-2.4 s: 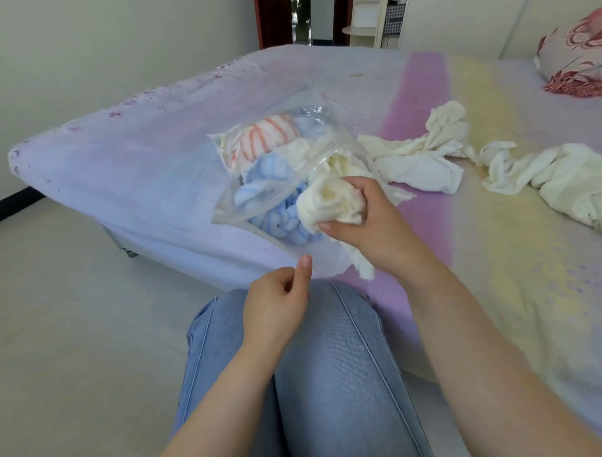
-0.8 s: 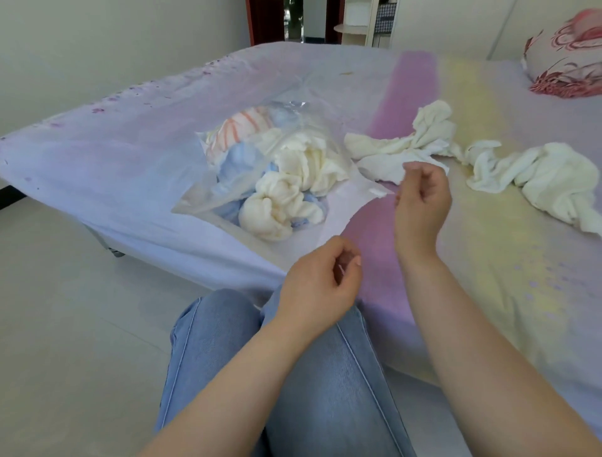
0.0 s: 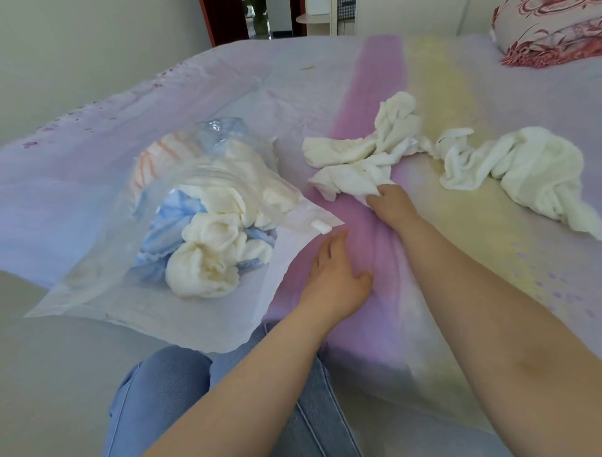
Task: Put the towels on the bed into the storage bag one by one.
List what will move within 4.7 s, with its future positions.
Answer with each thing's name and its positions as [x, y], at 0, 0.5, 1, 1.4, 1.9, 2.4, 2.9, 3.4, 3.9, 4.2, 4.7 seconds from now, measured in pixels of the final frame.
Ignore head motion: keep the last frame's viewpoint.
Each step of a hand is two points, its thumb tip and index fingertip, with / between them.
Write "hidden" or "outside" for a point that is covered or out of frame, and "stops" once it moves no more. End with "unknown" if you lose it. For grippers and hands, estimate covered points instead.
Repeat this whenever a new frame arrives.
clear plastic zip storage bag: [202, 221] [202, 221] [202, 221] [199, 219] [209, 213] [205, 215] [210, 211] [212, 215] stops
small white towel: [353, 179] [371, 296] [297, 331] [188, 288] [168, 280] [201, 247] [196, 250] [211, 253] [236, 263] stops
left hand: [366, 269]/[341, 227] [384, 306]/[382, 303] [264, 365]/[255, 325] [201, 325]/[232, 373] [228, 327]/[233, 354] [213, 332]/[221, 358] [210, 327]/[229, 349] [263, 352]/[260, 377] [394, 297]/[391, 266] [417, 254]/[403, 230] [406, 200]/[403, 181]
right hand: [367, 198]/[371, 206] [389, 286]/[392, 258] [303, 307]/[313, 258] [210, 314]/[218, 238] [187, 318]/[185, 281] [220, 269]/[212, 237] [221, 297]/[205, 251] [213, 287]/[225, 254] [407, 240]/[407, 225] [445, 203]/[474, 177] [463, 181]/[460, 187]

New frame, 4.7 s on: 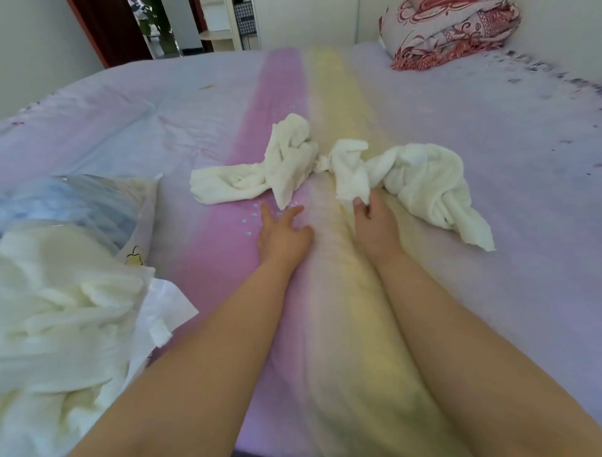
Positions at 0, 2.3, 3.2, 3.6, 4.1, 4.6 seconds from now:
clear plastic zip storage bag: [66, 302] [66, 302] outside [2, 337] outside outside
large cream towel: [419, 184] hidden outside outside outside outside
right hand: [360, 200]/[359, 206] outside outside outside [15, 412]/outside [26, 394]/outside

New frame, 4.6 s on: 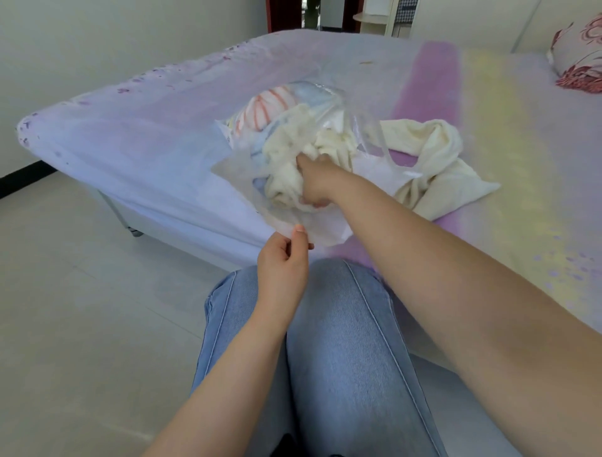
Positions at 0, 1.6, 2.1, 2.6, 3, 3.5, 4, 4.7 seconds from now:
clear plastic zip storage bag: [306, 155] [311, 164] [311, 164] [311, 164] [298, 159] [294, 165] [294, 165] [275, 156]
large cream towel: [292, 162] [319, 192] [319, 192] [319, 192] hidden hidden hidden hidden
long cream towel: [437, 162] [408, 282] [426, 277] [436, 315] [313, 182] [289, 169] [289, 163] [268, 145]
left hand: [298, 224]/[308, 249] [414, 267]/[388, 243] [385, 252]/[389, 226] [322, 227]/[343, 281] [292, 237]/[278, 266] [295, 225]/[283, 261] [297, 233]/[293, 252] [266, 227]/[269, 230]

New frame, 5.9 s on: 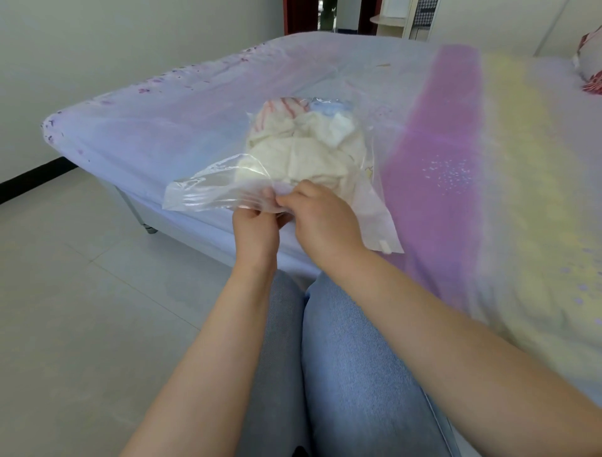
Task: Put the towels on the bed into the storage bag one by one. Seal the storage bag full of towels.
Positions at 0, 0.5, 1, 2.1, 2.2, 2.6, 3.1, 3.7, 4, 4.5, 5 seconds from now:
clear plastic zip storage bag: [303, 165] [290, 173] [290, 176] [296, 189] [295, 188] [298, 186] [297, 185] [301, 187] stops
left hand: [274, 192]/[287, 193] [275, 214]/[276, 216] [263, 220]/[261, 214] [384, 256]/[387, 283] [373, 253]/[374, 281] [320, 244]/[310, 265] [300, 239]/[296, 269] [277, 266]/[247, 246] [302, 261]/[273, 257] [288, 248]/[265, 242] [315, 240]/[318, 274]
right hand: [295, 210]/[276, 198] [285, 242]/[276, 208] [378, 239]/[389, 253] [389, 247]/[392, 273] [386, 247]/[390, 271] [391, 249]/[402, 262] [407, 248]/[416, 266] [319, 239]/[313, 246] [317, 248]/[310, 254] [304, 230]/[303, 236] [310, 235]/[304, 238]

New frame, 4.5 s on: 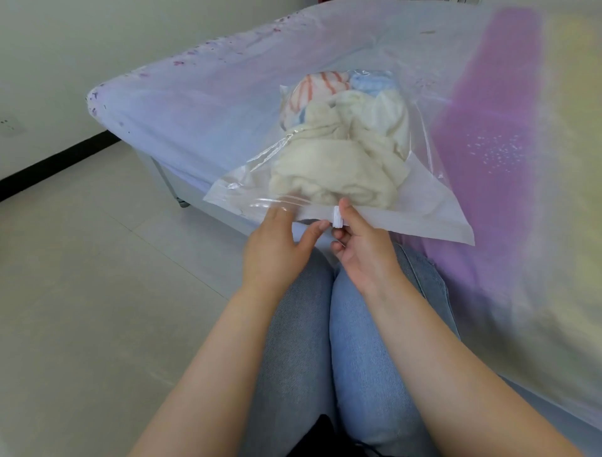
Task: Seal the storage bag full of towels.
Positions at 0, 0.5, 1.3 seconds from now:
left hand: [321, 218]/[297, 212] [349, 211]/[351, 246] [307, 211]/[288, 239]
right hand: [338, 201]/[337, 207] [344, 207]/[338, 209] [364, 211]/[373, 221]

